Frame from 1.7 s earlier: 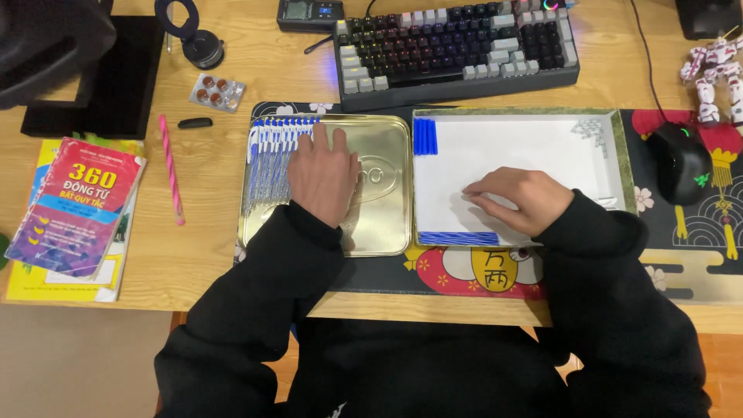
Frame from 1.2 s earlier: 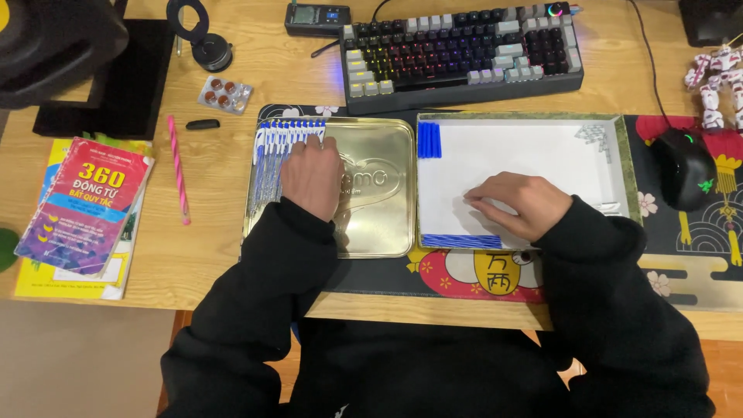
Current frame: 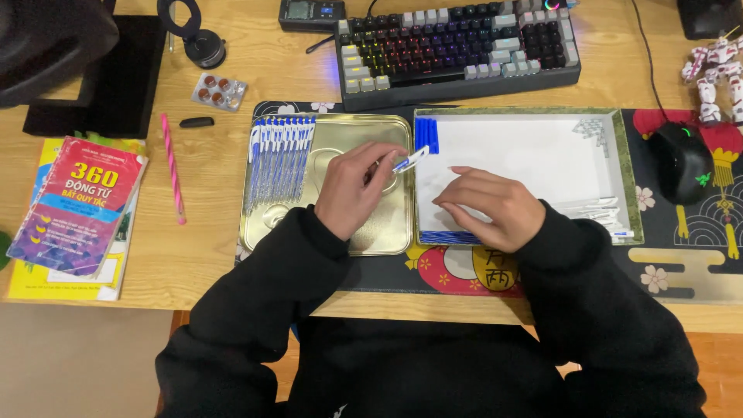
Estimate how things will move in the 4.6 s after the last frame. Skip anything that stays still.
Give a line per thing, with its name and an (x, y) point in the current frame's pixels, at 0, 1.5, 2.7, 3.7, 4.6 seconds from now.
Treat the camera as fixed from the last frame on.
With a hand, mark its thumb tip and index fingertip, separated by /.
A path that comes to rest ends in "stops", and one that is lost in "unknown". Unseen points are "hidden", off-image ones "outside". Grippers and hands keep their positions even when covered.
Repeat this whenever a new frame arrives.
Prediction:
white and clear ballpoint pen: (402, 166) (421, 165) (437, 181) (420, 170) (423, 170)
blue pen plunger: (428, 149) (442, 148) (472, 177) (444, 142) (433, 136)
left hand: (392, 157)/(406, 150) (416, 180)/(428, 156) (415, 190)/(440, 173) (401, 180)/(425, 156) (407, 181)/(427, 158)
right hand: (441, 210)/(434, 207) (412, 221)/(408, 217) (479, 166)/(485, 201) (449, 164)/(446, 134) (441, 158)/(434, 133)

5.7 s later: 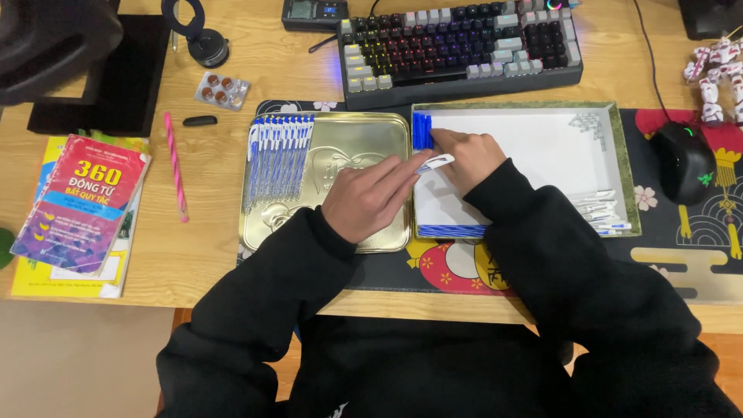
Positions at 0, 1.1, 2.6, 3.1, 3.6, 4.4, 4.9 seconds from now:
white and clear ballpoint pen: (426, 166) (426, 167) (401, 139) (387, 131) (389, 130) stops
blue pen plunger: (428, 131) (424, 126) hidden hidden (443, 123) (443, 123) (438, 128)
left hand: (412, 176)/(432, 152) (411, 176)/(429, 155) (390, 155)/(406, 128) (379, 146)/(391, 119) (378, 144)/(394, 118) (381, 146)/(394, 120) (385, 148)/(398, 122)
right hand: (431, 154)/(433, 135) (427, 147)/(430, 126) (430, 154)/(420, 149) (393, 206)/(406, 196) (402, 209)/(408, 197) (418, 182)/(424, 177) (445, 148)/(445, 140)

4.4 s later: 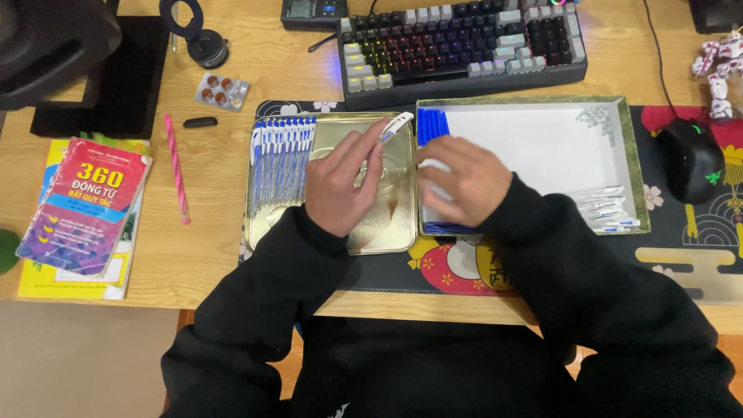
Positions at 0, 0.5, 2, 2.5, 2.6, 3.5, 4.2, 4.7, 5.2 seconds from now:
white and clear ballpoint pen: (389, 132) (391, 133) (391, 136) (391, 135) (391, 136) (405, 165) (404, 190) (396, 171) (390, 156)
blue ink refill: hidden hidden hidden hidden hidden (426, 169) (457, 186) (456, 206) (461, 220)
left hand: (379, 147)/(392, 121) (384, 149)/(396, 123) (384, 151)/(397, 125) (384, 149)/(396, 125) (384, 150)/(396, 125) (397, 165)/(418, 157) (404, 190)/(440, 180) (395, 176)/(410, 159) (382, 167)/(397, 155)
right hand: (418, 182)/(425, 177) (446, 147)/(446, 139) (440, 148)/(445, 135) (442, 147)/(445, 136) (443, 148)/(447, 136) (440, 173)/(433, 168) (488, 184)/(475, 188) (478, 202)/(472, 192) (457, 236)/(452, 218)

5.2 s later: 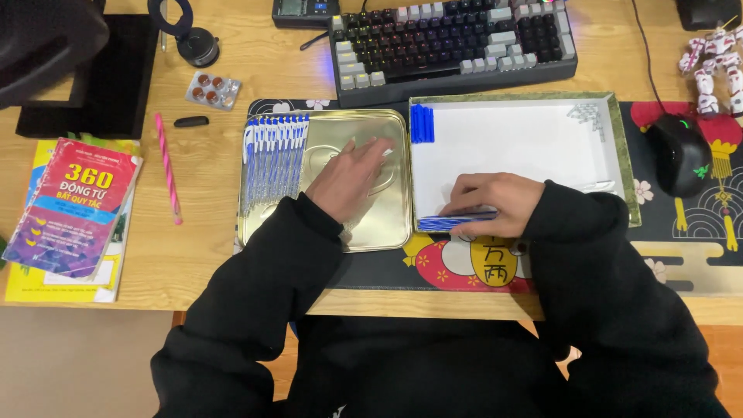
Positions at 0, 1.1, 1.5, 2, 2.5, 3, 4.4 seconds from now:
white and clear ballpoint pen: (384, 154) hidden hidden hidden hidden hidden (562, 217)
left hand: (376, 166)/(391, 153) (385, 166)/(394, 159) (391, 168)/(411, 152) (416, 191)/(421, 185) (419, 191)/(417, 189) (404, 180)/(416, 183) (422, 201)/(441, 178)
right hand: (452, 234)/(447, 215) (449, 245)/(435, 233) (451, 223)/(443, 214) (432, 199)/(422, 184) (452, 182)/(444, 174) (605, 93)/(612, 96) (608, 214)/(589, 189)

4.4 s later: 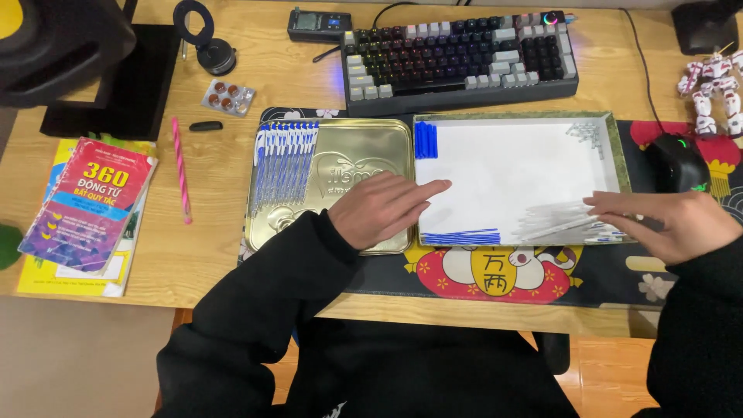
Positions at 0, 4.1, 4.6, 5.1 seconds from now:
white and clear ballpoint pen: (310, 161) (338, 155) (370, 160) (407, 167)
blue pen plunger: hidden (352, 140) (400, 132) (435, 154)
left hand: (425, 206)/(444, 184) (334, 166)/(326, 161) (376, 161)/(374, 150) (405, 180)/(417, 160)

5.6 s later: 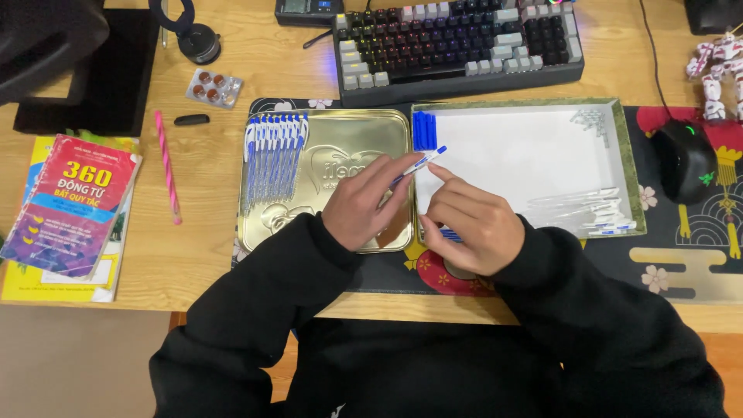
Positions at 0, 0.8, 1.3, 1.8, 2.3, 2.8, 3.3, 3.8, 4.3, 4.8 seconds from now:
white and clear ballpoint pen: (409, 171) (416, 165) (423, 170) (440, 188) (432, 181) (406, 160) stops
blue pen plunger: (441, 150) (441, 148) (444, 154) (465, 186) (469, 177) (491, 115) (439, 114) (463, 124) (441, 124) (432, 128)
left hand: (408, 179)/(422, 155) (408, 180)/(425, 154) (407, 187)/(428, 162) (414, 193)/(440, 178) (411, 188)/(431, 171) (377, 170)/(404, 152) (391, 173)/(411, 150) stops
right hand: (415, 217)/(429, 229) (409, 231)/(420, 238) (412, 224)/(426, 238) (462, 161)/(475, 197) (475, 166)/(487, 185) (508, 117)/(506, 114) (454, 129)/(444, 117) (470, 132)/(472, 128) (438, 129)/(449, 133) (424, 130)/(437, 127)

